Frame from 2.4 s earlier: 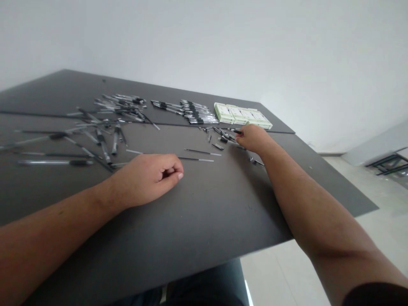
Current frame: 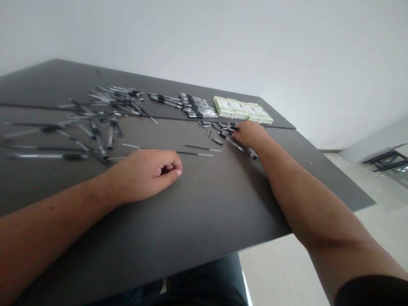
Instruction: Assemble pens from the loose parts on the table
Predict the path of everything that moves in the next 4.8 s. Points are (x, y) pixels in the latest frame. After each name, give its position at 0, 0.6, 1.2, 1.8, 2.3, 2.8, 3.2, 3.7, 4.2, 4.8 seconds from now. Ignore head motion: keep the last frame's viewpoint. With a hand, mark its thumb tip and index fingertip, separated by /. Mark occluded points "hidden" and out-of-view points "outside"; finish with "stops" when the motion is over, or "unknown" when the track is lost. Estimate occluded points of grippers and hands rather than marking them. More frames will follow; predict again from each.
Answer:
clear pen barrel with black grip: (237, 144) (237, 145) (238, 144) (238, 145) (219, 146) (211, 153) (211, 147) (207, 135) stops
thin black ink refill: hidden hidden hidden hidden (199, 142) (183, 145) (182, 142) (162, 121) (170, 129) (171, 129)
left hand: (177, 173)/(175, 175) (176, 172)/(175, 175) (178, 173)/(175, 176) (178, 175)/(175, 176) (178, 175)/(176, 177) (168, 143)/(164, 124) (162, 131)/(156, 132) (145, 114)/(133, 113) (151, 116)/(142, 119) (147, 122)/(143, 119)
right hand: (235, 133)/(237, 135) (234, 134)/(235, 134) (238, 137)/(237, 137) (240, 141)/(235, 132) (227, 154)/(214, 144) (215, 160)/(201, 150) (209, 157)/(201, 143) (207, 137)/(206, 139) stops

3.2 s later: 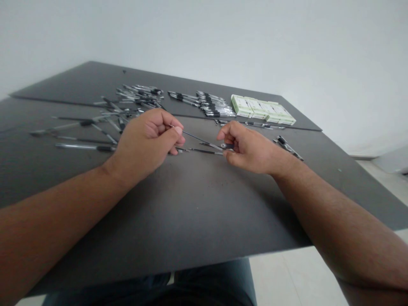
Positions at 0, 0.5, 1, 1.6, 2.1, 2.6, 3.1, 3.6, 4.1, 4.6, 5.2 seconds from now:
clear pen barrel with black grip: (229, 146) (225, 134) (224, 137) (224, 137) (224, 136) (224, 137) (223, 138) (206, 151) (219, 137) (222, 133) (220, 138)
thin black ink refill: (201, 140) (184, 118) (191, 127) (192, 127) (191, 127) (191, 127) (195, 130) (199, 151) (207, 130) (212, 125) (209, 131)
left hand: (183, 129)/(176, 130) (168, 112)/(158, 110) (174, 114)/(165, 116) (170, 119)/(166, 116) (171, 120)/(168, 117) (172, 119)/(167, 116) (179, 122)/(173, 121) (195, 154)/(200, 152) (173, 131)/(176, 122) (131, 99)/(131, 96) (138, 129)/(143, 127)
right hand: (226, 157)/(219, 142) (225, 137)/(223, 138) (224, 139)/(222, 140) (224, 139)/(223, 140) (224, 139)/(223, 141) (223, 140)/(222, 142) (222, 142)/(222, 142) (211, 156)/(211, 154) (215, 143)/(222, 141) (221, 139)/(223, 138) (221, 144)/(223, 141)

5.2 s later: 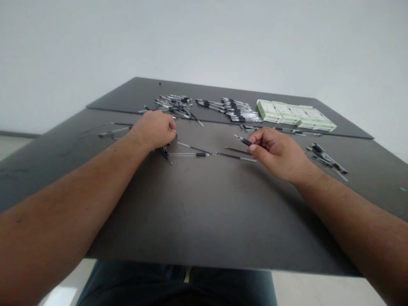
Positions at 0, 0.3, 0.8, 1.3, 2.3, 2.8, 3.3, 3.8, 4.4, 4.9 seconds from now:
clear pen barrel with black grip: (247, 143) (247, 144) (246, 145) (244, 147) (241, 150) (239, 150) (237, 150) stops
thin black ink refill: (237, 136) (235, 138) (234, 140) (232, 142) (228, 147) (227, 145) (224, 144) hidden hidden hidden
small silver pen tip cone: hidden hidden hidden hidden (202, 138) (210, 138) (219, 141) (223, 148) stops
left hand: (171, 133)/(174, 131) (171, 133)/(174, 133) (169, 131)/(170, 131) (171, 133)/(171, 134) (207, 143)/(207, 138) (218, 141)/(212, 138) (226, 144)/(217, 139) (223, 151)/(219, 149) stops
right hand: (248, 150)/(250, 147) (248, 150)/(249, 148) (247, 151)/(248, 148) (245, 153)/(247, 150) (242, 157)/(244, 154) (241, 156)/(243, 155) (239, 157)/(240, 155) (238, 158)/(238, 158) stops

